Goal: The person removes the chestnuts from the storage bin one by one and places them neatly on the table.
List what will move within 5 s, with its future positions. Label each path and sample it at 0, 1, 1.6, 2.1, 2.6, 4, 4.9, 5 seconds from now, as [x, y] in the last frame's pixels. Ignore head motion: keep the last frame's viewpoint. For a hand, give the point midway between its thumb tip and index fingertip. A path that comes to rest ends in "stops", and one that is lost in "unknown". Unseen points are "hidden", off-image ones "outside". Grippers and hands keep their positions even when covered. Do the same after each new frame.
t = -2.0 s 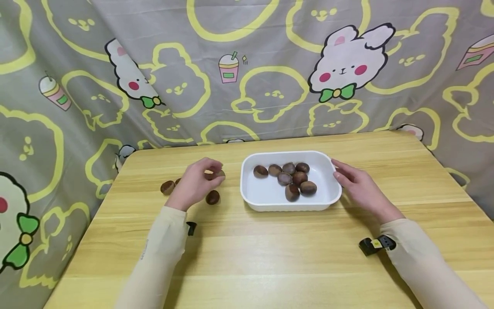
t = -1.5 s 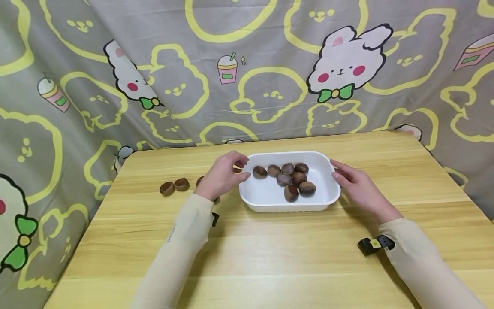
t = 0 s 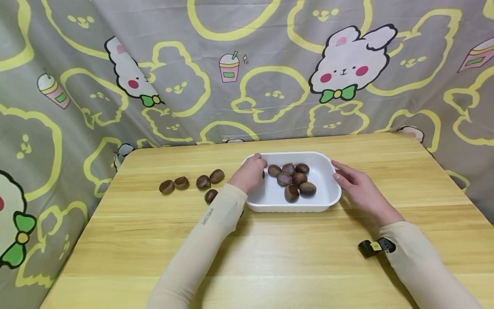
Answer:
dark brown chestnut: [262, 174] [269, 182] [271, 176] [250, 176] [223, 184] [192, 203] stops
left hand: [264, 173] [270, 181] [272, 176] [252, 176] [224, 183] [191, 201] [193, 189] [197, 186]

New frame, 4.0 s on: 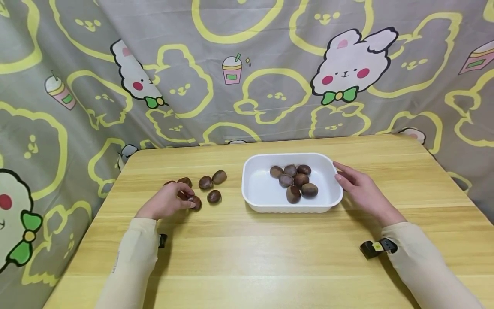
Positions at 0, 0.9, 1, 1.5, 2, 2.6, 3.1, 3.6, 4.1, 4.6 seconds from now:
left hand: [193, 202] [196, 189] [200, 186] [226, 170] [255, 159] [276, 165] [278, 172] [276, 177] stops

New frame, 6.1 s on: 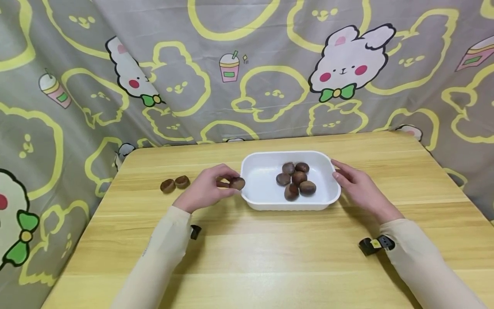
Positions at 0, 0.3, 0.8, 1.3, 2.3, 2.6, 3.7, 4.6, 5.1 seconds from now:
light brown chestnut: [238, 183] [218, 185] [179, 195] [167, 206] [172, 210] stops
left hand: [239, 186] [219, 186] [180, 196] [167, 207] [171, 210] [171, 204] [252, 169] [283, 177] [285, 180]

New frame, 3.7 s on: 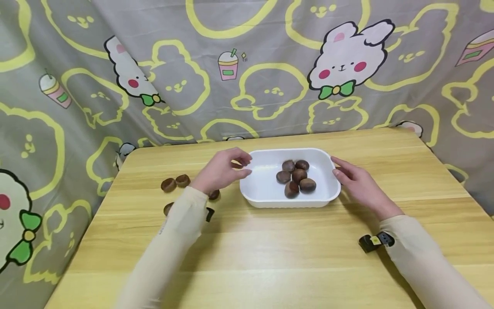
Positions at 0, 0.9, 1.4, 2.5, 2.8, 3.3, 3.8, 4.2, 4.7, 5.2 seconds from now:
greyish brown chestnut: [283, 177] [283, 177] [284, 177] [276, 172] [270, 170] [250, 167] [218, 179] [183, 184] [162, 193] [159, 198]
left hand: [252, 167] [283, 175] [285, 178] [278, 174] [271, 171] [251, 169] [217, 180] [183, 186] [162, 195] [159, 202]

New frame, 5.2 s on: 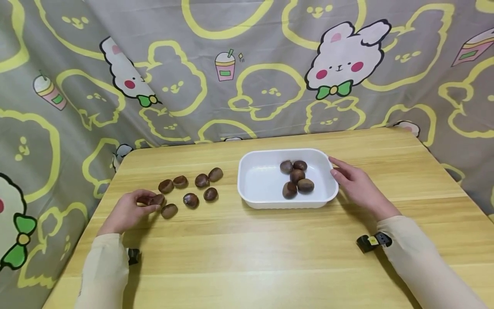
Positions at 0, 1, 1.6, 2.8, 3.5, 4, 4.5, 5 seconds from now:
reddish brown chestnut: [289, 190] [289, 190] [289, 190] [289, 190] [290, 189] [290, 189] [286, 186] [279, 180]
left hand: [156, 203] [155, 205] [181, 180] [281, 181] [293, 189] [293, 190] [289, 188] [282, 182]

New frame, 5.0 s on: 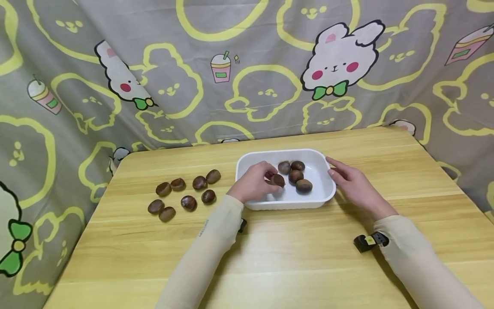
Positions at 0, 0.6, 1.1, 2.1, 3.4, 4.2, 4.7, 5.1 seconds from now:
reddish brown chestnut: [277, 181] [263, 176] [236, 175] [209, 203] [207, 216] stops
left hand: [280, 183] [265, 177] [238, 176] [211, 204] [209, 219] [210, 202] [247, 185] [271, 182]

